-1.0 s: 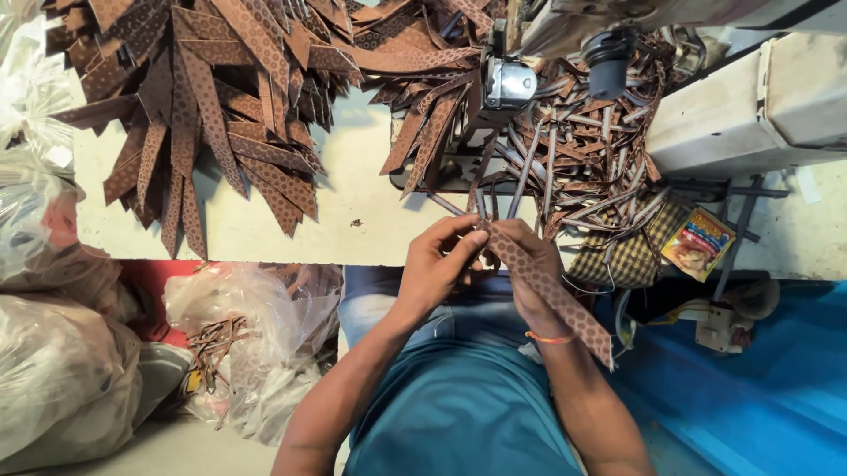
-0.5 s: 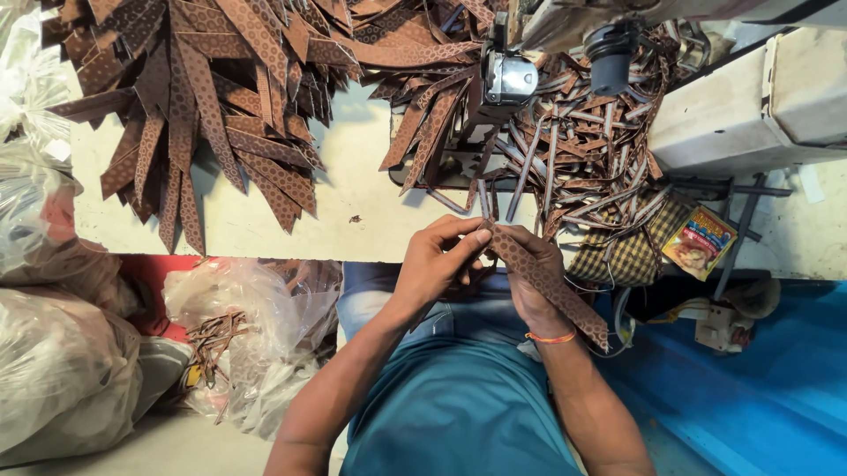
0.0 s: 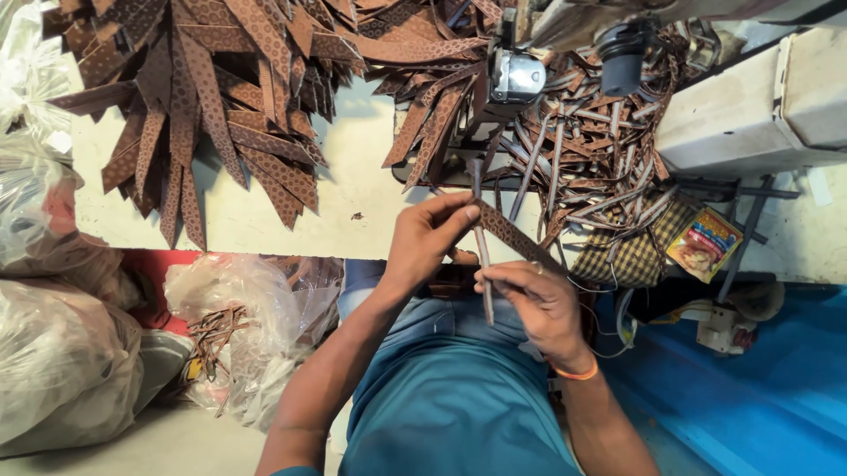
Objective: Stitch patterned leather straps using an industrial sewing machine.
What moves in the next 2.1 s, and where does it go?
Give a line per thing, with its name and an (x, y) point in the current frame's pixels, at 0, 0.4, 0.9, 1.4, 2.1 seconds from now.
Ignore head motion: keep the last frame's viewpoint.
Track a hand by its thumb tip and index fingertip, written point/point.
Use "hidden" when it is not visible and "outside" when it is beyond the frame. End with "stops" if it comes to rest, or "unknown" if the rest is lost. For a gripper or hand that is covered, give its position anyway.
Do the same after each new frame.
brown patterned leather strap: (516, 238) (514, 275) stops
thin brown piping strip: (482, 251) (496, 238) (492, 236) (493, 233) (497, 230)
left hand: (471, 213)/(474, 199) (486, 256)/(493, 240) (484, 266)/(486, 240) (480, 262)/(483, 249) (490, 262)/(481, 251)
right hand: (499, 286)/(487, 273) (502, 246)/(502, 236) (501, 242)/(504, 230) (500, 234)/(518, 212) (500, 218)/(521, 207)

